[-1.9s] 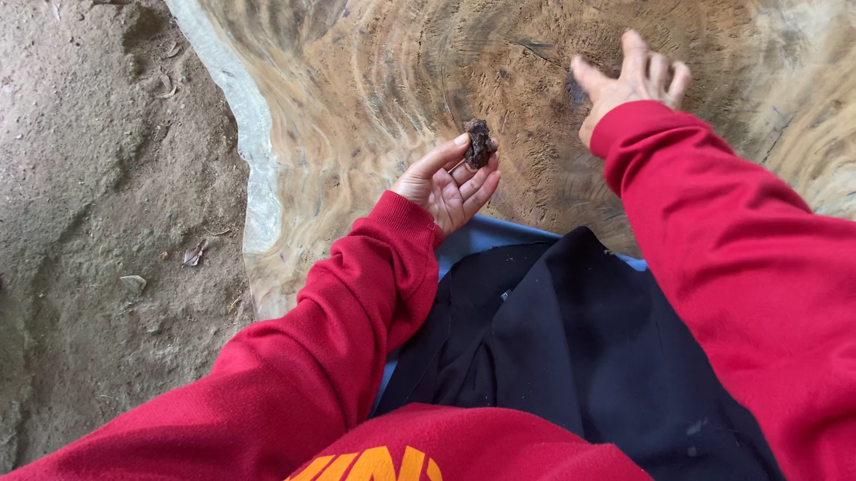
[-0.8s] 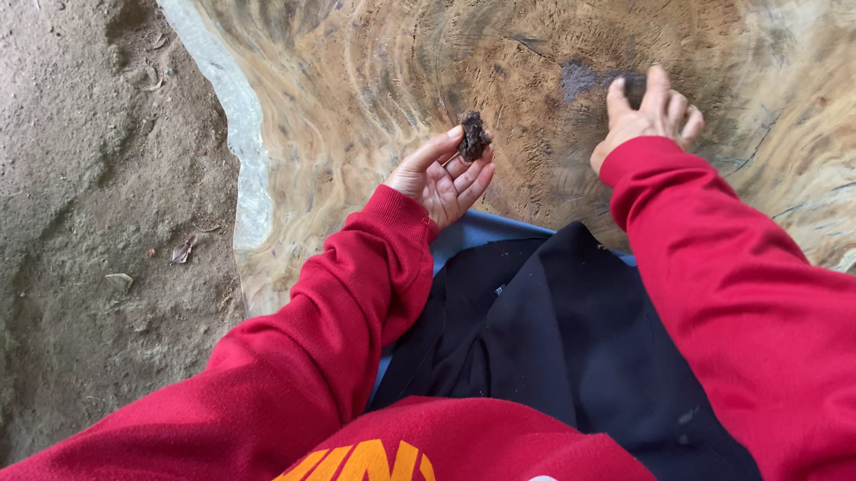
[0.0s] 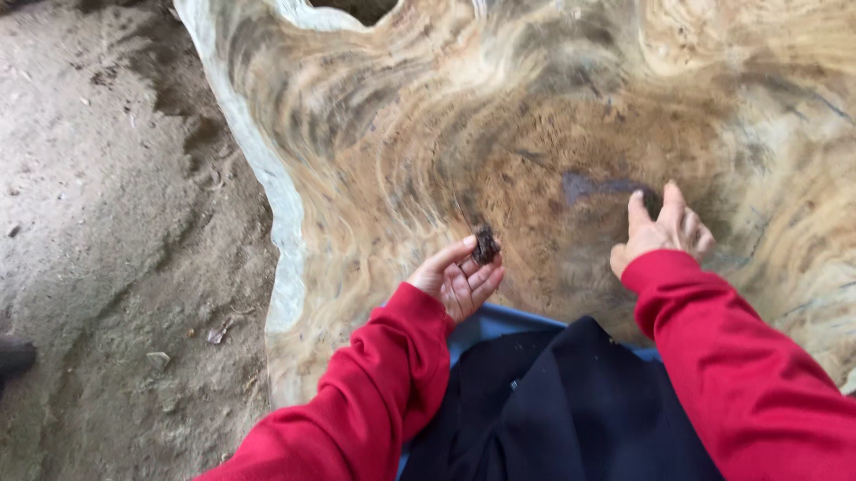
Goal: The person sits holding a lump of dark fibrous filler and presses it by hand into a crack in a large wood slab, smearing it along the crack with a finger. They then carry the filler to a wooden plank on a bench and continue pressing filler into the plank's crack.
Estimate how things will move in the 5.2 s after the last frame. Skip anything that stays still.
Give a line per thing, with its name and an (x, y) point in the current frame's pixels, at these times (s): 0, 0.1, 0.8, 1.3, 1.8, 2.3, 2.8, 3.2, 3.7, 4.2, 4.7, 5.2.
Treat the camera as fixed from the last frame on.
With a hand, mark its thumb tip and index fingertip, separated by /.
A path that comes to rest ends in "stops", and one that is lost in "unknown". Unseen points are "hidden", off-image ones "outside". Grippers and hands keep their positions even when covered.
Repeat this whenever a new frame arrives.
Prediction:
lump of dark fibrous filler: (484, 244) (486, 247) (485, 246) (484, 242) (484, 239) (482, 237) (483, 234) (482, 236) (482, 238) (485, 242) (471, 235) (426, 224)
left hand: (467, 240)/(481, 239) (468, 242)/(480, 242) (467, 241)/(479, 241) (467, 238)/(480, 237) (465, 234)/(480, 232) (466, 233)/(480, 232) (466, 232)/(481, 231) (466, 231)/(481, 231) (465, 234)/(481, 233) (468, 235)/(483, 233) (460, 224)/(469, 221) (419, 212)/(426, 213)
right hand: (616, 246)/(630, 189) (618, 255)/(621, 206) (623, 245)/(634, 191) (627, 249)/(624, 201) (658, 194)/(636, 180) (667, 197)/(651, 171) (652, 241)/(647, 194) (641, 238)/(631, 197) (658, 233)/(654, 185) (657, 259)/(643, 222) (698, 328)/(680, 289) (694, 320)/(681, 288)

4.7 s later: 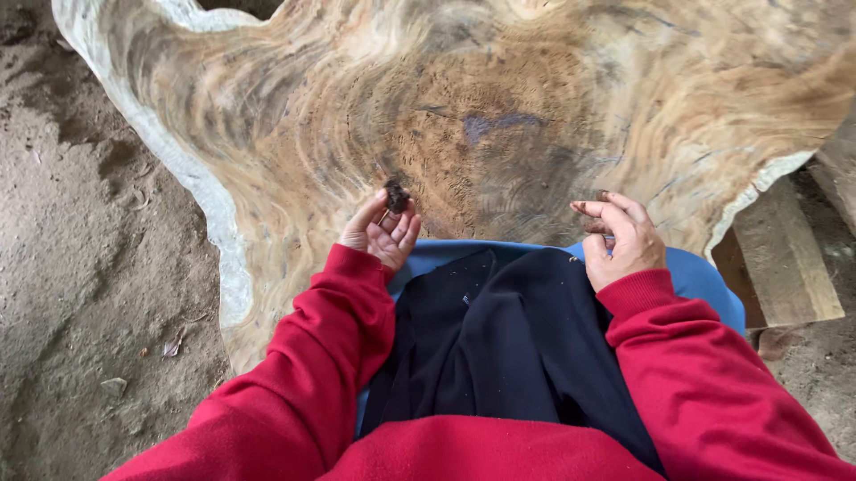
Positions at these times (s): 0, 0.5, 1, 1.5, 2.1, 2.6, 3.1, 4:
lump of dark fibrous filler: (396, 198) (348, 192) (421, 167) (419, 134) (424, 157) hidden hidden outside
left hand: (383, 188)/(392, 185) (338, 181)/(347, 182) (407, 155)/(417, 157) (406, 122)/(414, 129) (399, 155)/(407, 162) unknown
right hand: (601, 234)/(581, 205) (594, 226)/(577, 201) (559, 215)/(552, 184) (479, 272)/(493, 169) (490, 308)/(511, 198) (486, 309)/(516, 213) (497, 434)/(468, 367) outside

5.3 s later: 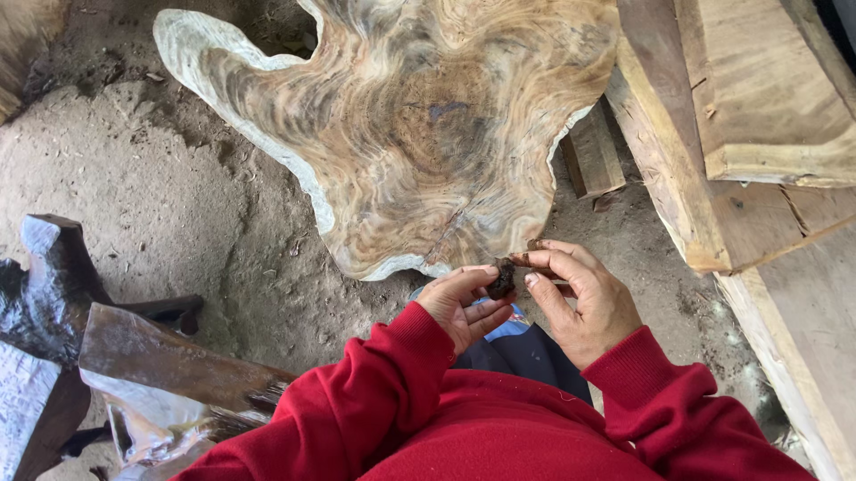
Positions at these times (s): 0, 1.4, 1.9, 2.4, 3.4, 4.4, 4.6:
lump of dark fibrous filler: (502, 279) (506, 303) (513, 306) (568, 336) outside outside outside
left hand: (487, 273)/(489, 272) (499, 295)/(497, 285) (504, 300)/(503, 291) (560, 318)/(560, 309) outside outside outside
right hand: (532, 279)/(525, 258) (523, 305)/(532, 290) (529, 312)/(541, 294) (591, 364)/(605, 330) outside outside outside

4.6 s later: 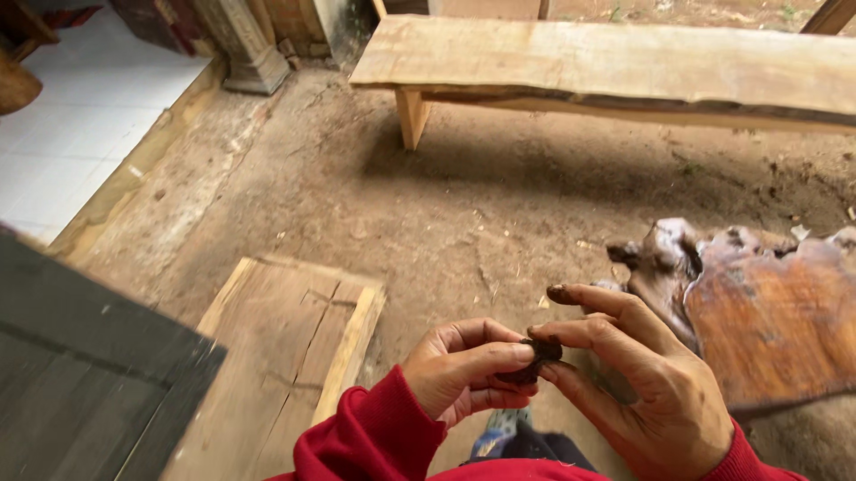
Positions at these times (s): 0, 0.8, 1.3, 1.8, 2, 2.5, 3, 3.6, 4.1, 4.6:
lump of dark fibrous filler: (531, 359) (557, 91) (572, 41) outside outside outside outside outside outside outside
left hand: (520, 346)/(525, 344) (549, 89)/(552, 98) (568, 38)/(572, 48) outside outside outside outside outside outside outside
right hand: (552, 370)/(546, 331) (570, 87)/(571, 62) (583, 38)/(591, 18) outside outside outside outside outside outside outside

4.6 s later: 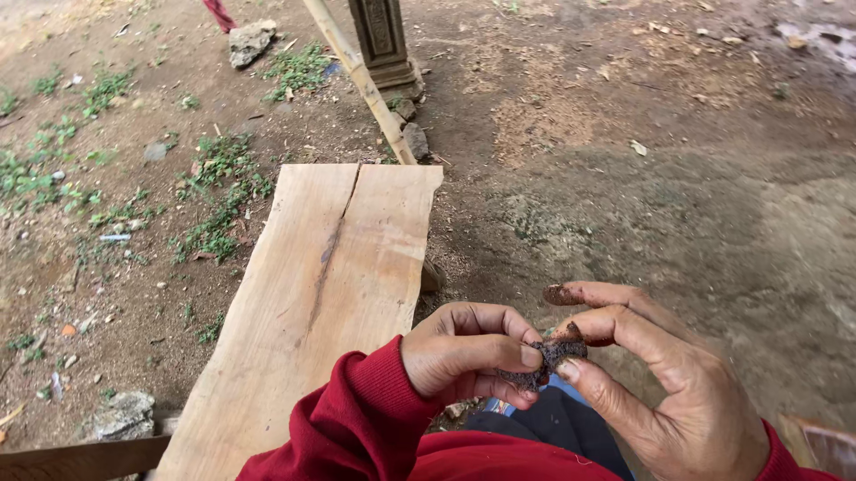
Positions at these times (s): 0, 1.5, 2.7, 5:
lump of dark fibrous filler: (543, 361) (382, 14) (340, 121) (323, 232)
left hand: (524, 349)/(534, 344) (373, 33)/(376, 36) (333, 128)/(338, 132) (307, 227)/(311, 233)
right hand: (571, 368)/(565, 343) outside (331, 101)/(324, 106) unknown

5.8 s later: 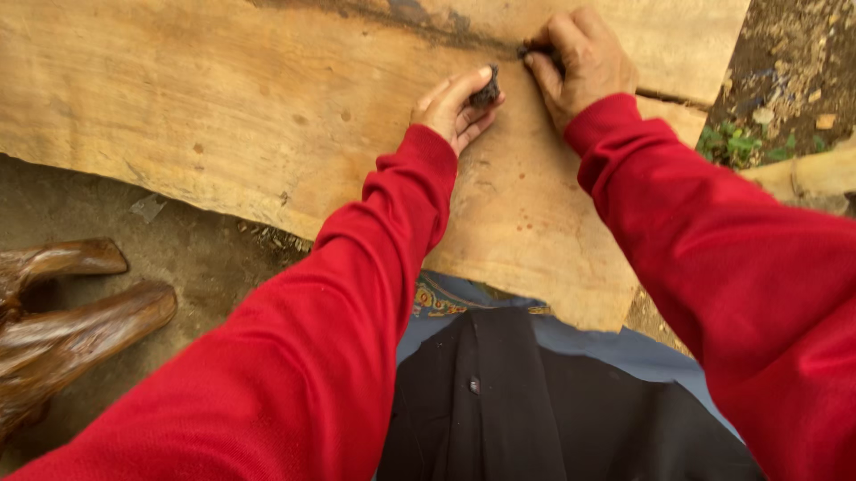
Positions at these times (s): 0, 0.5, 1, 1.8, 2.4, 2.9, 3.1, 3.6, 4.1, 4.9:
lump of dark fibrous filler: (486, 88) (464, 67) (447, 31) outside outside outside outside outside stops
small dab of dark filler: (523, 53) (512, 26) outside outside outside outside outside (474, 7) outside outside
left hand: (486, 62)/(488, 61) (457, 51)/(459, 47) outside outside outside outside outside outside outside outside
right hand: (531, 57)/(540, 48) (519, 32)/(523, 21) outside outside (492, 8)/outside (513, 33)/outside (518, 22)/outside (518, 49)/(498, 1) (504, 32)/outside (514, 30)/outside

